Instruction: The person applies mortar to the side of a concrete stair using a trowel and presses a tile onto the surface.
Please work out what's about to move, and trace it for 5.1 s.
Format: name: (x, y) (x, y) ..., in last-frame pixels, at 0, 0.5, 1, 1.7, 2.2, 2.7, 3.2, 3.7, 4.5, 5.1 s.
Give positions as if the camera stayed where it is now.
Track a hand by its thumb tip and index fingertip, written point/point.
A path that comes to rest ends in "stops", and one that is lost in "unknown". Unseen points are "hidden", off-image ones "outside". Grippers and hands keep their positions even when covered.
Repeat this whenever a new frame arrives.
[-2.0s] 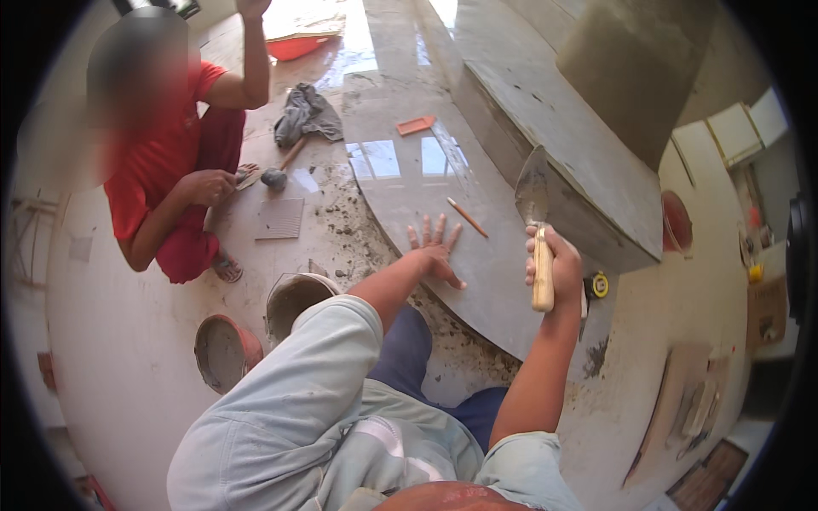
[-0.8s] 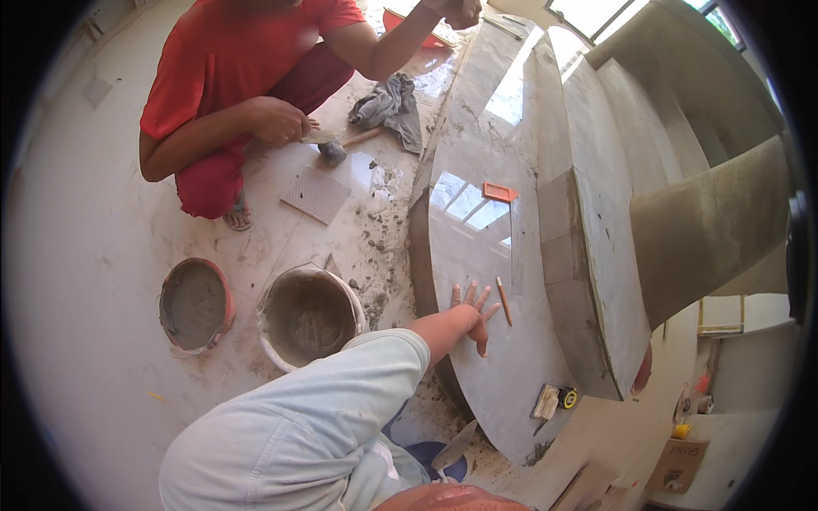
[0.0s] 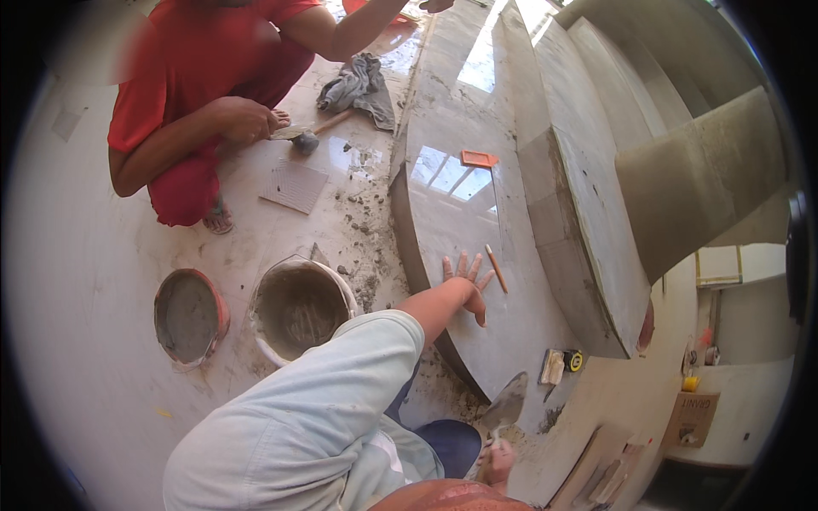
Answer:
steel trowel with wooden handle: (500, 419) (604, 394) (644, 352) (646, 334) (646, 319) (653, 361) (604, 390) (593, 355) (591, 345) (630, 397)
left hand: (485, 327)/(492, 272) (482, 324)/(489, 269) (478, 322)/(486, 267) (476, 320)/(485, 266) (474, 320)/(484, 265) (473, 319)/(483, 265) (469, 314)/(481, 262) stops
right hand: (493, 446)/(487, 447) (598, 416)/(605, 419) (640, 371)/(646, 375) (648, 344)/(654, 345) (651, 329)/(654, 332) (659, 372)/(661, 372) (603, 395)/(594, 402) (601, 356)/(586, 365) (595, 342)/(582, 353) (619, 404)/(616, 412)

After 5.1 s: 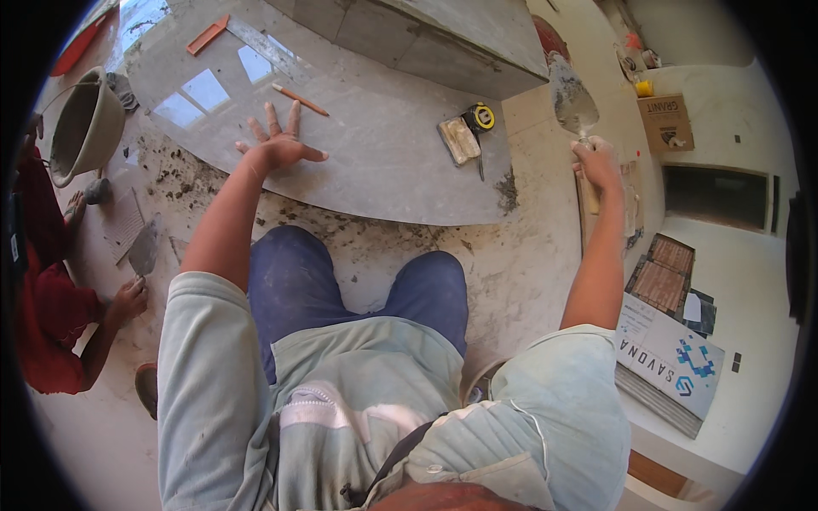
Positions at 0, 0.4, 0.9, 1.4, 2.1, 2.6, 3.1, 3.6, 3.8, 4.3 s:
steel trowel with wooden handle: (580, 123) (597, 82) (542, 42) (538, 36) (585, 91) (491, 108) (496, 109) (564, 137) (595, 125) (575, 60)
right hand: (572, 136)/(576, 145) (615, 98)/(614, 95) (555, 57)/(569, 51) (557, 46)/(565, 41) (598, 100)/(605, 102) (499, 107)/(500, 127) (506, 104)/(503, 125) (566, 128)/(564, 140) (597, 141)/(603, 139) (590, 70)/(593, 72)

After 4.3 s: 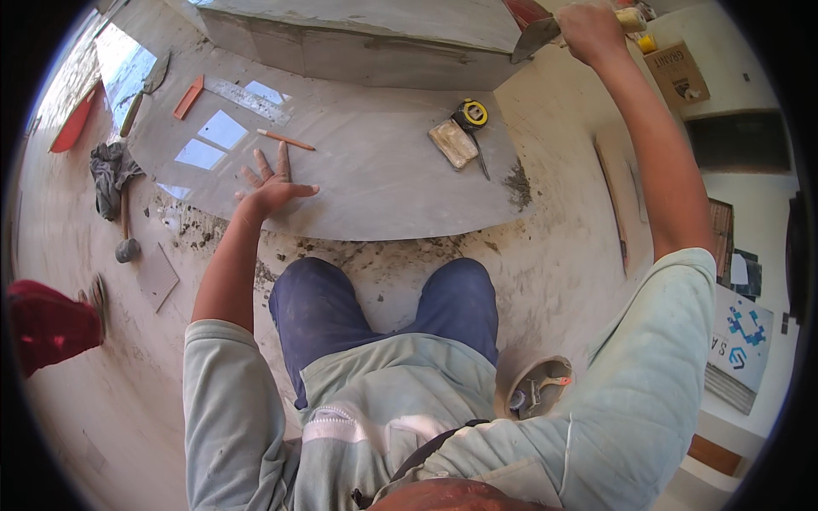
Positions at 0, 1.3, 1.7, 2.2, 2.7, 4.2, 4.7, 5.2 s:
steel trowel with wooden handle: (555, 28) outside outside (383, 46) (388, 92) (544, 264) (559, 259) (572, 188)
left hand: (316, 191)/(281, 146) (329, 185)/(291, 143) (329, 186)/(292, 144) (329, 188)/(290, 144) (324, 189)/(285, 145) (281, 286)/(257, 269) (333, 331)/(289, 312) (283, 232)/(255, 215)
right hand: (573, 35)/(578, 36) outside outside (374, 54)/(376, 66) (382, 86)/(379, 108) (539, 276)/(532, 281) (552, 275)/(544, 280) (571, 222)/(578, 212)

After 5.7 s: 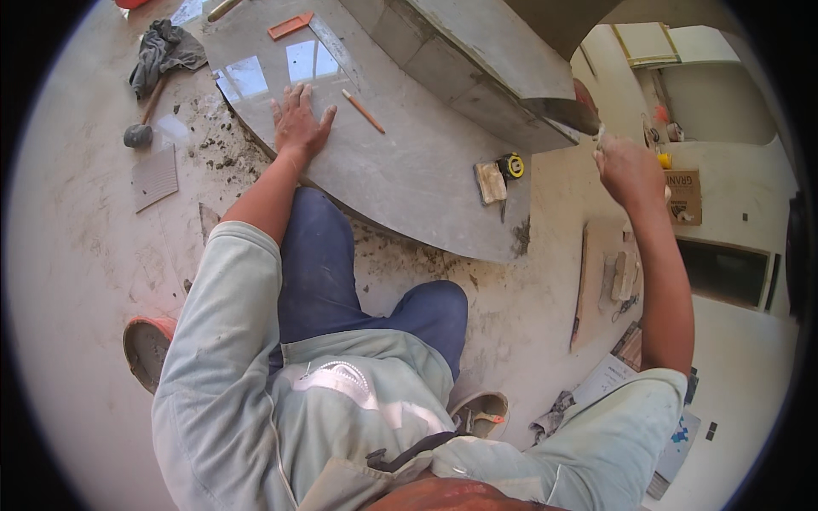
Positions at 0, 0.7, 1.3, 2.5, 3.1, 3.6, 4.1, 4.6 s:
steel trowel with wooden handle: (591, 124) (511, 33) outside (360, 7) (415, 64) (391, 41) (385, 33) (366, 5)
right hand: (598, 152)/(607, 147) (532, 44)/(545, 43) outside outside/(349, 12) (412, 62)/(389, 66) (390, 38)/(369, 46) (382, 34)/(360, 44) outside/(347, 7)

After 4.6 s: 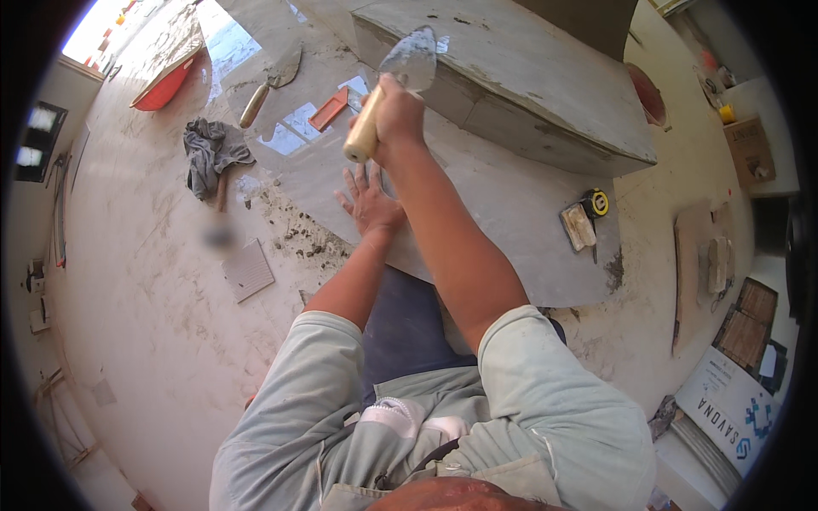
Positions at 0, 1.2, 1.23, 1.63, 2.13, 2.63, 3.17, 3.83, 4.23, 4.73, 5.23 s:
steel trowel with wooden handle: (396, 82) (519, 64) (524, 66) (502, 55) (531, 77) (451, 87) (575, 188) (578, 184) (654, 196) (611, 128) (656, 137)
right hand: (388, 76)/(377, 90) (537, 70)/(555, 62) (544, 74)/(561, 65) (522, 50)/(534, 42) (543, 64)/(553, 56) (447, 87)/(470, 95) (577, 190)/(571, 211) (576, 190)/(575, 207) (654, 217)/(658, 219) (643, 134)/(648, 131) (675, 147)/(680, 139)

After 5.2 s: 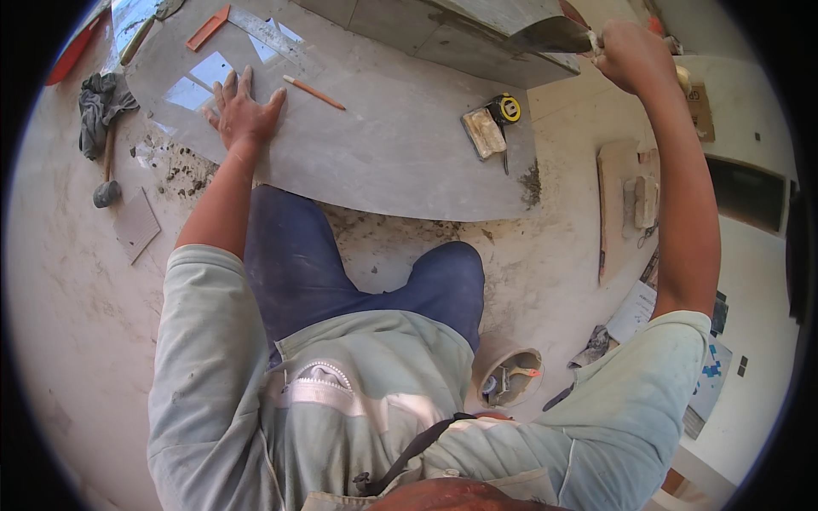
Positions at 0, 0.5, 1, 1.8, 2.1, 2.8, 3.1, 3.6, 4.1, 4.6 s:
steel trowel with wooden handle: (583, 40) (482, 1) (575, 35) (467, 79) (553, 111) (589, 127) (629, 116) (602, 57) (569, 49) (596, 88)
right hand: (607, 51)/(613, 46) outside (608, 42)/(607, 37) (471, 79)/(477, 104) (558, 111)/(551, 131) (591, 122)/(587, 137) (640, 140)/(646, 136) (638, 85)/(637, 83) (612, 65)/(613, 60) (606, 100)/(609, 120)

